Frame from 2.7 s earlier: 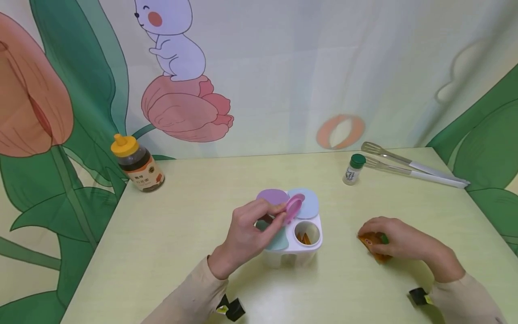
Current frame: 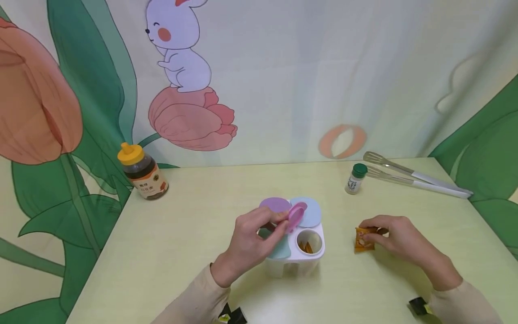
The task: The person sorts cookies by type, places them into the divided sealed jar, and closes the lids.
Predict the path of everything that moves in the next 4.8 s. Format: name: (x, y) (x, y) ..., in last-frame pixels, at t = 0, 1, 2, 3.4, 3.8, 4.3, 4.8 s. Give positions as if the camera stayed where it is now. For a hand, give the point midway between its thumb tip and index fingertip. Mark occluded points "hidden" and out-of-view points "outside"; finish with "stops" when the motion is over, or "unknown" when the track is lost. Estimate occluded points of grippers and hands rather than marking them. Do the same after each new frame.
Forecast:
orange cookie packet: (368, 238) (363, 231) (361, 228) (343, 221) (337, 222) (327, 223) (322, 226)
right hand: (354, 228) (355, 222) (357, 222) (344, 216) (336, 214) (326, 214) (322, 217)

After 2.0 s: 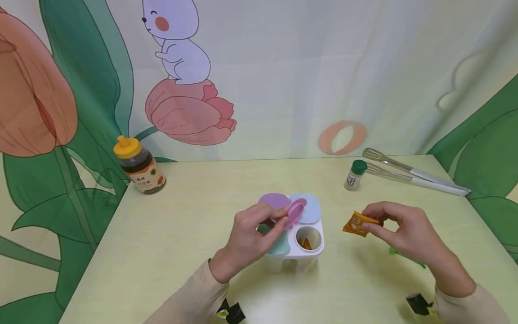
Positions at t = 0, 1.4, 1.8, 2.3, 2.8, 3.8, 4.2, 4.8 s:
orange cookie packet: (360, 225) (343, 218) (337, 219) (327, 220) (322, 223) (316, 229) (315, 230) (313, 233)
right hand: (356, 219) (344, 213) (335, 211) (326, 211) (322, 214) (316, 221) (315, 222) (309, 223)

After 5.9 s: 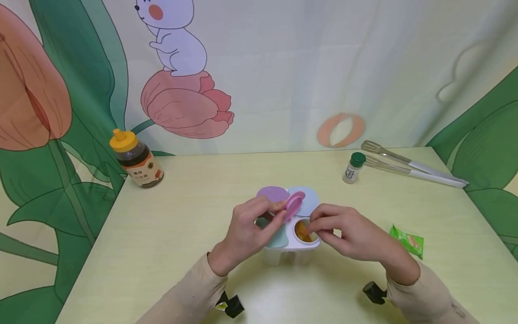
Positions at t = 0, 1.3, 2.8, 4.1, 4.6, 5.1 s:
pink jar lid: (294, 205) (299, 209) (308, 227) (308, 233) stops
left hand: (284, 211) (289, 216) (304, 232) (309, 237) stops
right hand: (307, 228) (316, 227) (299, 234) stops

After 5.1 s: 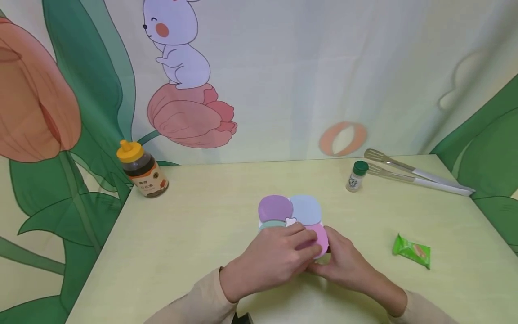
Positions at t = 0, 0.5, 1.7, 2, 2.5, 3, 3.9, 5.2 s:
left hand: (309, 246) (308, 247) (282, 226) (271, 215) (261, 204) (267, 209) (271, 215) (269, 224)

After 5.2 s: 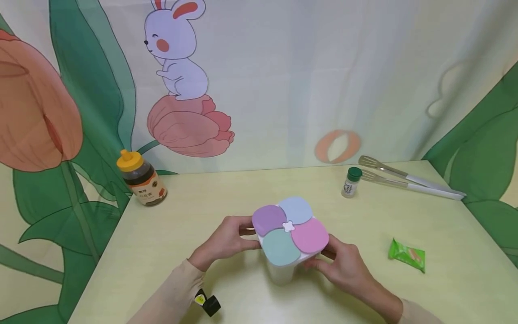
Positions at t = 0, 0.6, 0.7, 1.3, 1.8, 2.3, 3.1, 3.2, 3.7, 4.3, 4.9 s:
pink jar lid: (309, 236) (311, 233) (310, 233) (311, 231) (311, 230) (312, 229) (310, 225) (310, 225) (309, 223) stops
left hand: (267, 229) (268, 231) (267, 232) (266, 233) (268, 239) (267, 243) (268, 248) (268, 249) (269, 252) stops
right hand: (303, 246) (305, 243) (305, 242) (305, 242) (305, 239) (306, 238) (307, 234) (307, 234) stops

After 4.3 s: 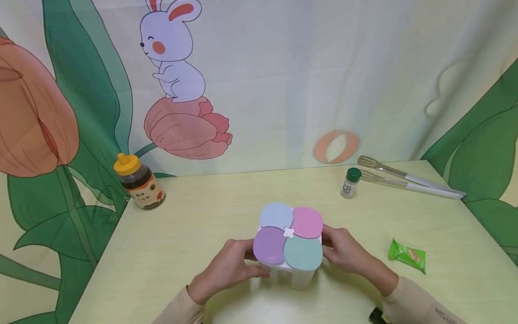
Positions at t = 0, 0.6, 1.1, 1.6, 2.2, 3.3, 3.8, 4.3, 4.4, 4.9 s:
left hand: (270, 255) (271, 257) (271, 258) (271, 259) (272, 260) (262, 249) (269, 249) (277, 248) (279, 249) (284, 252)
right hand: (307, 233) (307, 232) (307, 231) (307, 231) (306, 230) (323, 225) (333, 222) (345, 222) (347, 221) (356, 221)

